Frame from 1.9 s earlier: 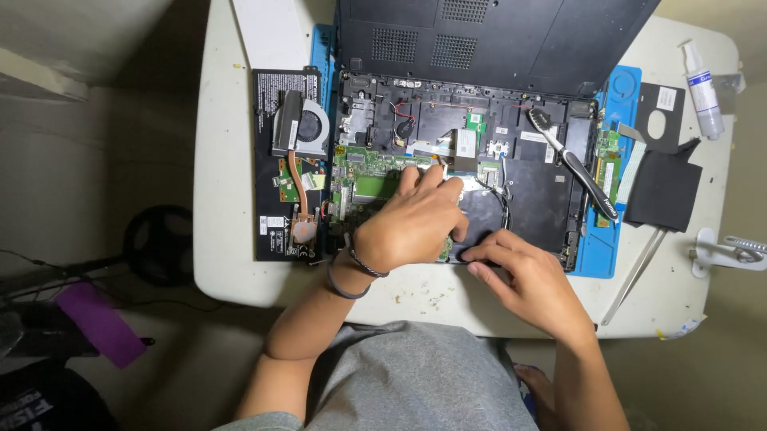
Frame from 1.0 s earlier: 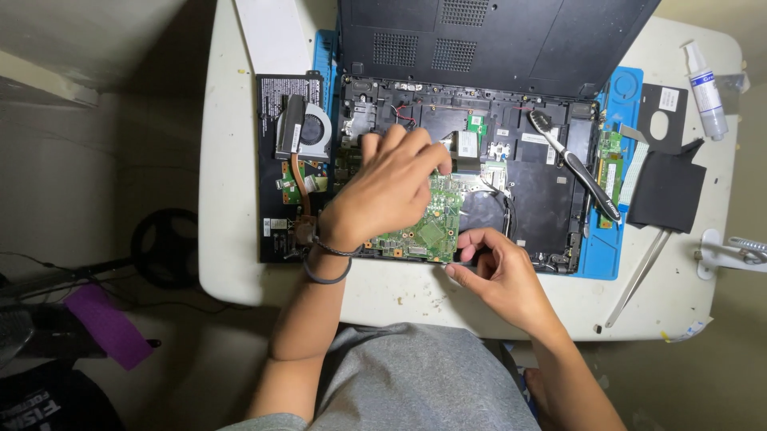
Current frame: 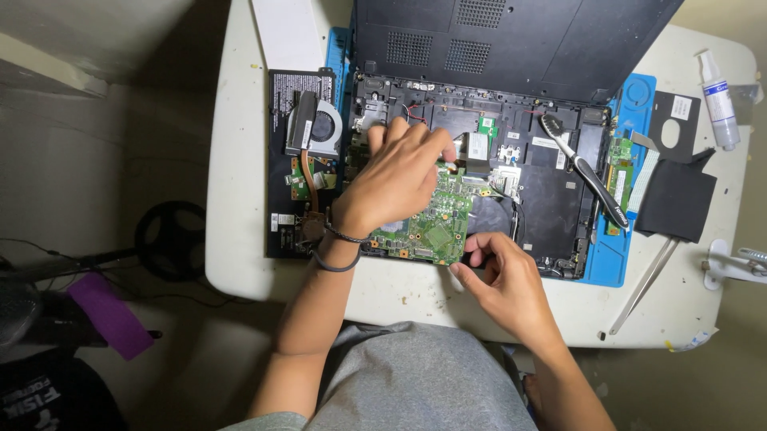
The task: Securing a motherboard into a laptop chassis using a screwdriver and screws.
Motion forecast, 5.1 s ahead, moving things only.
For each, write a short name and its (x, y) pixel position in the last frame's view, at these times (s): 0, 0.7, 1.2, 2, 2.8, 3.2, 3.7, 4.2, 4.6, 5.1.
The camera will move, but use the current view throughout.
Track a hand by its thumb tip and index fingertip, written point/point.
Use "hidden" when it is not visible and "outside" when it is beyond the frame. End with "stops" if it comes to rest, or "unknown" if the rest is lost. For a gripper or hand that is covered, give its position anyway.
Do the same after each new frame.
green laptop motherboard: (413, 208) (414, 209) (411, 208) (409, 209) (414, 189) (413, 189) (412, 199) (411, 204) stops
left hand: (424, 168)/(445, 162) (426, 164)/(440, 168) (401, 157)/(424, 162) (410, 163)/(428, 174) (413, 153)/(427, 155) (413, 153)/(427, 156) (417, 159)/(427, 167) (416, 160)/(428, 169) (416, 161)/(428, 170) (418, 172)/(431, 175)
right hand: (457, 268)/(468, 251) (459, 265)/(468, 248) (460, 265)/(469, 252) (459, 269)/(468, 252) (463, 242)/(471, 225) (430, 254)/(426, 254) (427, 271)/(415, 256) (428, 269)/(422, 261) (468, 243)/(477, 235) (468, 246)/(472, 230)

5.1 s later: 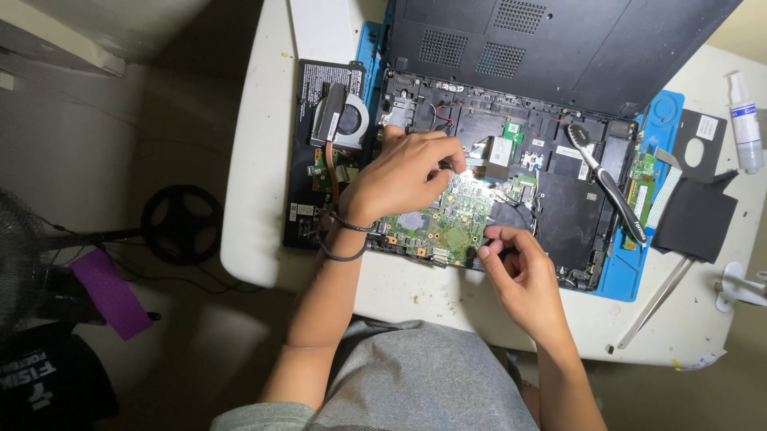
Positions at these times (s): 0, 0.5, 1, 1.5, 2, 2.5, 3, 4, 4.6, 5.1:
left hand: (442, 171)/(455, 175) (434, 169)/(447, 165) (432, 167)/(446, 163) (428, 161)/(444, 162) (404, 132)/(427, 142) (411, 125)/(418, 147) (398, 118)/(412, 137) (392, 115)/(407, 130) (430, 141)/(438, 154) (430, 147)/(442, 153)
right hand: (485, 249)/(489, 233) (487, 245)/(488, 227) (485, 240)/(490, 220) (490, 239)/(493, 217) (491, 235)/(495, 207) (493, 229)/(494, 205) (494, 232)/(496, 205) (494, 232)/(497, 202) (498, 226)/(491, 205) (502, 184)/(499, 171)

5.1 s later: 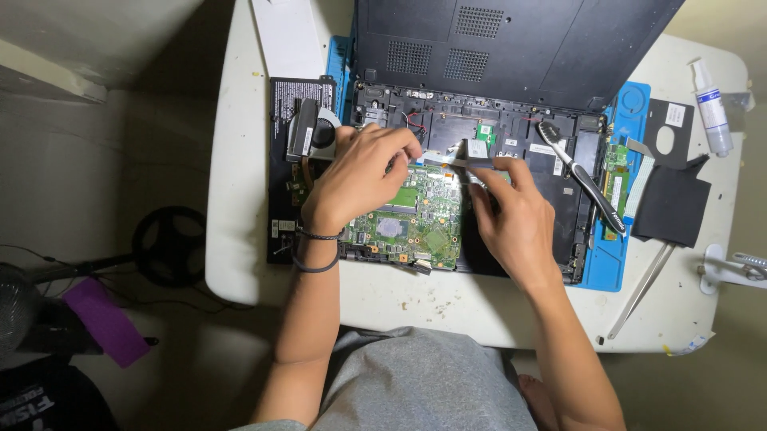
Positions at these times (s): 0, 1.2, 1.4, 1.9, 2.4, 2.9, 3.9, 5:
wide black and silver ribbon cable: (478, 154) (460, 145) (459, 144) (459, 144) (460, 145) (460, 146) (476, 160) (476, 160)
left hand: (402, 157)/(414, 161) (414, 168)/(432, 163) (418, 167)/(436, 162) (414, 172)/(434, 168) (421, 175)/(438, 172) (423, 177)/(432, 177) (415, 173)/(424, 176) (422, 176)/(431, 177)
right hand: (477, 187)/(473, 175) (456, 161)/(461, 162) (456, 156)/(461, 160) (456, 160)/(461, 165) (458, 163)/(463, 168) (455, 168)/(462, 170) (455, 251)/(468, 224) (459, 248)/(464, 217)

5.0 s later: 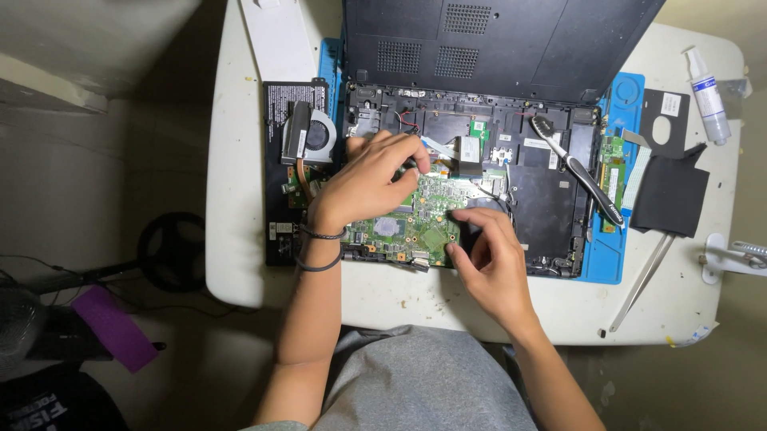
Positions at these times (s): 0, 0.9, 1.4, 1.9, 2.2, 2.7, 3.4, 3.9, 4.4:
short black cable with connector: (417, 267) (413, 266) (400, 265) (385, 264) (382, 277) (404, 272) hidden hidden (411, 277)
left hand: (413, 174)/(422, 176) (381, 180)/(395, 177) (384, 179)/(395, 175) (386, 186)/(394, 178) (386, 188)/(396, 182) (387, 184)/(392, 180) (373, 180)/(380, 176) (369, 168)/(379, 161) (385, 173)/(387, 162)
right hand: (454, 245)/(458, 214) (416, 268)/(414, 256) (409, 269)/(405, 266) (389, 275)/(393, 271) (381, 280)/(380, 274) (409, 266)/(403, 260) (376, 264)/(367, 238) (385, 251)/(379, 226) (462, 184)/(448, 168)

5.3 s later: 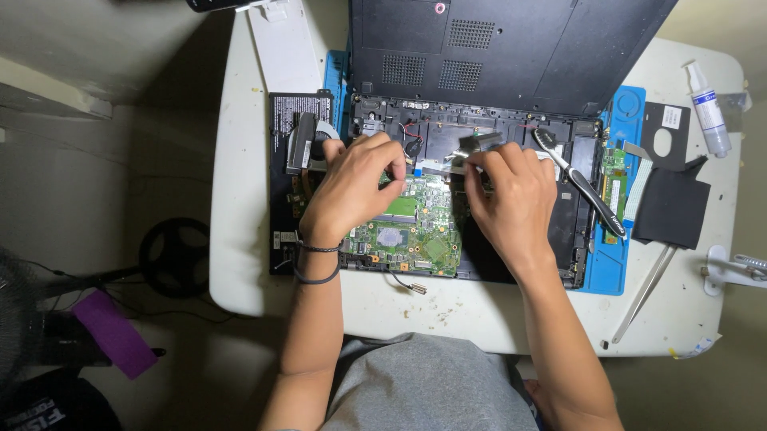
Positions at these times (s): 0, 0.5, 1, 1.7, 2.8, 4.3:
wide black and silver ribbon cable: (481, 142) (473, 166) stops
black and white antenna wires: hidden (465, 184) (496, 196) (509, 208) (511, 213) hidden
left hand: (398, 185)/(394, 184) (397, 185)/(396, 183) (400, 186)/(399, 177) (400, 181)/(403, 167) (408, 181)/(418, 166) (377, 165)/(387, 150)
right hand: (473, 166)/(473, 166) (473, 189)/(472, 185) (503, 197)/(490, 184) (514, 198)/(511, 182) (535, 203)/(509, 199) (445, 193)/(443, 166)

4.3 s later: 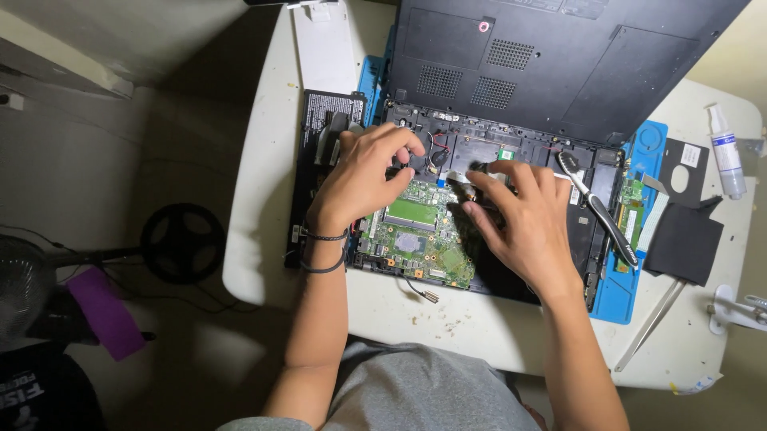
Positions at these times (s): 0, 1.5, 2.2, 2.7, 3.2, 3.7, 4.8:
black and white antenna wires: hidden hidden hidden hidden (518, 224) (519, 225) (530, 239)
left hand: (406, 171)/(417, 156) (383, 156)/(389, 154) (395, 185)/(397, 177) (406, 219)/(407, 206) (409, 213)/(407, 206) (454, 210)/(454, 200) (469, 209)/(486, 212)
right hand: (471, 204)/(472, 178) (418, 163)/(418, 149) (423, 186)/(425, 181) (453, 243)/(453, 234) (469, 293)/(483, 249) (520, 234)/(528, 222) (541, 241)/(540, 242)

